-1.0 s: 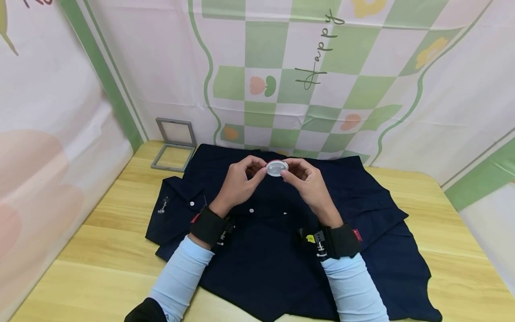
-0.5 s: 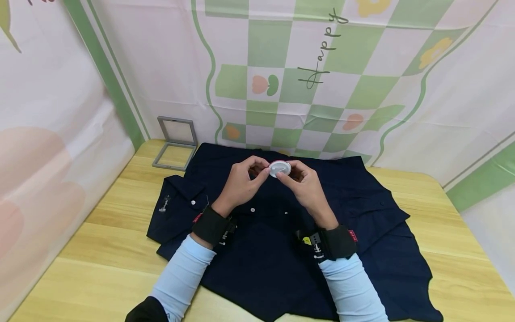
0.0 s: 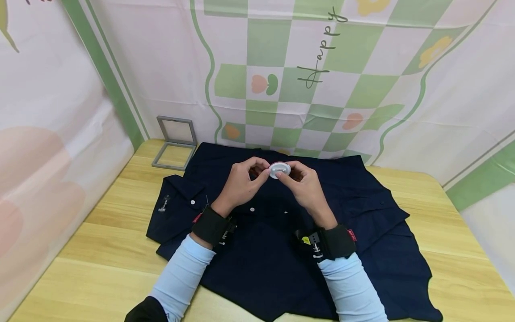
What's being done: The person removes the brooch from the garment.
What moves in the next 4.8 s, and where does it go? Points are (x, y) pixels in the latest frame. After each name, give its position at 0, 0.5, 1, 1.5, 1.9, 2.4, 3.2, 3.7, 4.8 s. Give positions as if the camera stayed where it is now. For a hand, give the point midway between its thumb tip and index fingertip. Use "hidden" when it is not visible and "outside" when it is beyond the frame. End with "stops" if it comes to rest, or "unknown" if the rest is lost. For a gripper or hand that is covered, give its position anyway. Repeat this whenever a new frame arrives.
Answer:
round red and white brooch: (279, 170) (280, 170) (280, 170) (279, 170) (273, 166) (270, 164) (277, 169) (280, 166) (272, 173)
left hand: (278, 170) (279, 171) (279, 171) (277, 171) (273, 167) (270, 166) (277, 172) (265, 167) (273, 175)
right hand: (286, 170) (286, 170) (287, 169) (288, 171) (293, 165) (291, 168) (294, 166) (299, 166) (288, 171)

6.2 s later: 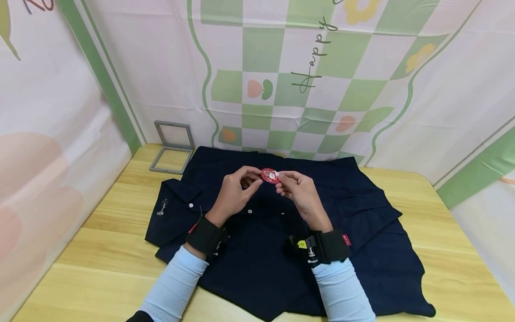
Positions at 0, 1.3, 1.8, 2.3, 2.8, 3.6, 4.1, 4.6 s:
round red and white brooch: (270, 176) (266, 176) (251, 175) (214, 178) (176, 168) (168, 159) (167, 162) (172, 161)
left hand: (270, 178) (269, 178) (252, 178) (217, 181) (179, 172) (172, 161) (172, 162) (177, 163)
right hand: (287, 174) (284, 174) (273, 187) (233, 205) (204, 200) (187, 195) (188, 199) (192, 201)

